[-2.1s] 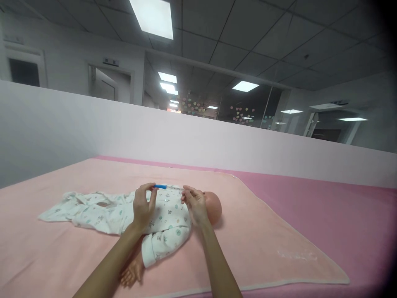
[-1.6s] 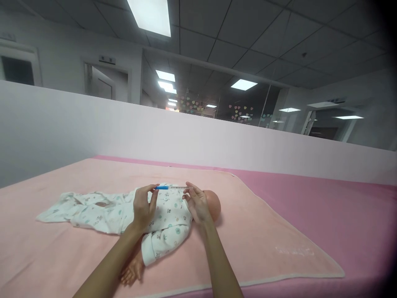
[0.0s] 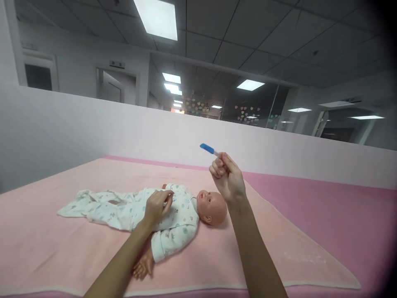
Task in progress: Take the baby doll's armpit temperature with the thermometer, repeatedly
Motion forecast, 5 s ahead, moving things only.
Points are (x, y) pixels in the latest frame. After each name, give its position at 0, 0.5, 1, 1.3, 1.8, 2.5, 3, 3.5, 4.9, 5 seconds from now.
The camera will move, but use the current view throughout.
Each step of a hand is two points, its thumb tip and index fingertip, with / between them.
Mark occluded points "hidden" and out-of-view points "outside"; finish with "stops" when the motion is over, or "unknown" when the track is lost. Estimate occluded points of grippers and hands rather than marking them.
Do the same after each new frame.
glass thermometer with blue end: (213, 151) (236, 151) (204, 168) (200, 171) (221, 177) (240, 224) (234, 223) (236, 227) stops
left hand: (170, 196)/(173, 195) (171, 198)/(174, 197) (170, 199)/(174, 198) (171, 199)/(174, 198) (172, 199)/(174, 198) (174, 200)/(176, 200) (175, 200)/(177, 200) (188, 193)/(186, 201) stops
right hand: (219, 156)/(213, 159) (234, 149)/(232, 157) (218, 164)/(215, 166) (219, 167)/(213, 170) (235, 181)/(234, 179) (249, 228)/(246, 227) (242, 219)/(240, 221) (188, 204)/(185, 200) stops

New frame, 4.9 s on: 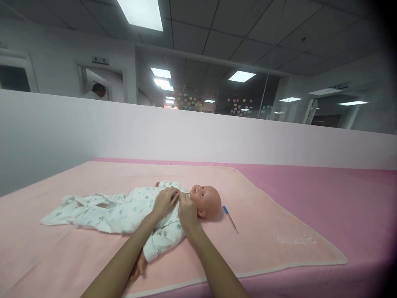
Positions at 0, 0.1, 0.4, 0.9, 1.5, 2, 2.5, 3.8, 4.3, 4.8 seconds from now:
left hand: (179, 193)/(180, 196) (179, 193)/(180, 196) (179, 193)/(181, 195) (180, 196)/(182, 198) (162, 193)/(165, 198) (162, 197)/(164, 199) (163, 196)/(165, 199) (163, 195)/(165, 198) (164, 195)/(166, 198) (161, 192)/(163, 196)
right hand: (184, 200)/(178, 200) (184, 200)/(178, 199) (184, 200)/(178, 196) (183, 198)/(179, 196) (173, 202)/(171, 204) (166, 200)/(163, 197) (166, 199)/(167, 200) (167, 200)/(167, 205) (168, 200)/(167, 193) (169, 199)/(166, 194)

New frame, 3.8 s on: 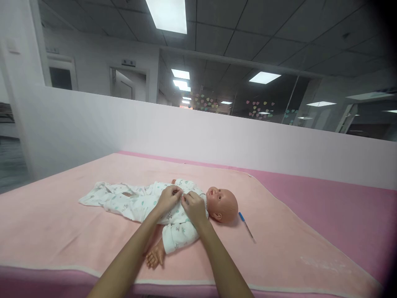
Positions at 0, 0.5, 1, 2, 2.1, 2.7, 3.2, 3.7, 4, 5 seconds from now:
left hand: (181, 191)/(183, 194) (182, 190)/(184, 194) (180, 187)/(181, 192) (169, 189)/(166, 198) (168, 190)/(167, 198) (167, 193)/(168, 197) (168, 193)/(168, 197) (171, 192)/(171, 197) (173, 191)/(172, 197) (177, 184)/(180, 184)
right hand: (184, 196)/(184, 201) (185, 195)/(184, 189) (186, 195)/(184, 190) (170, 197)/(170, 196) (171, 198)/(171, 197) (174, 196)/(172, 193) (173, 198)/(169, 195) (172, 196)/(172, 195) (173, 194)/(172, 193) (247, 191)/(244, 187)

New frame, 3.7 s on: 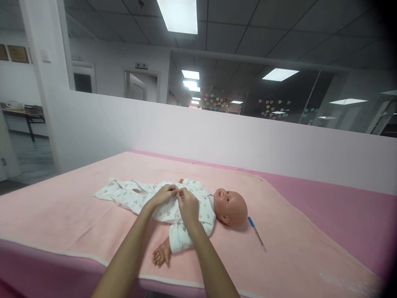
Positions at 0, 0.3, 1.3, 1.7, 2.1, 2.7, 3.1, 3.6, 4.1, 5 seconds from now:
glass thermometer with blue end: (257, 233) (257, 233) (257, 233) (257, 233) (252, 191) (216, 163) (211, 175) (212, 177) hidden hidden
white patterned baby onesie: (158, 203) (157, 201) (158, 202) (158, 203) (162, 200) stops
left hand: (179, 191)/(179, 196) (181, 190)/(180, 196) (185, 183)/(188, 183) (210, 194)/(203, 193) (202, 191)/(203, 190) (206, 174)/(206, 179) (206, 175)/(207, 178) (209, 174)/(210, 177) (207, 174)/(208, 177) (206, 178)/(205, 180)
right hand: (180, 195)/(179, 194) (181, 193)/(180, 192) (258, 195)/(256, 190) (259, 235)/(260, 240) (263, 201)/(262, 203) (224, 169)/(225, 174) (213, 179)/(212, 179) (213, 180)/(212, 178) (210, 186)/(206, 184) (208, 184)/(206, 181)

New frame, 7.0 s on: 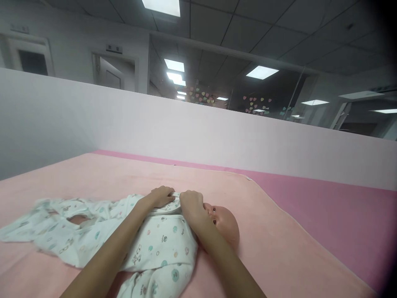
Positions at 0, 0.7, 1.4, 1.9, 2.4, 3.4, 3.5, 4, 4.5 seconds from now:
left hand: (175, 197)/(175, 198) (182, 209)/(180, 195) (187, 204)/(181, 197) stops
right hand: (186, 204)/(183, 203) (196, 205)/(191, 202) (221, 200)/(204, 218) unknown

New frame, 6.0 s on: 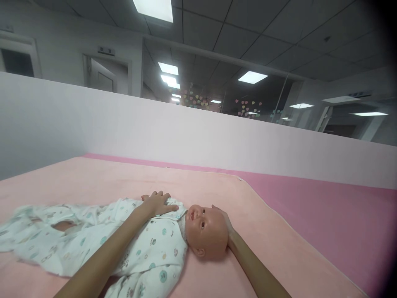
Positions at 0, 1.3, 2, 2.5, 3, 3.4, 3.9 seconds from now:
left hand: (178, 207)/(171, 200) (177, 207)/(170, 200) (177, 207)/(170, 200) (177, 207)/(170, 200) (175, 204)/(170, 199) (173, 204)/(170, 199) (170, 200)/(169, 201)
right hand: (212, 205)/(195, 215) (212, 204)/(200, 206) (213, 204)/(201, 203) (212, 204)/(200, 208) (197, 183)/(194, 188) (178, 222)/(177, 224) (178, 204)/(175, 207)

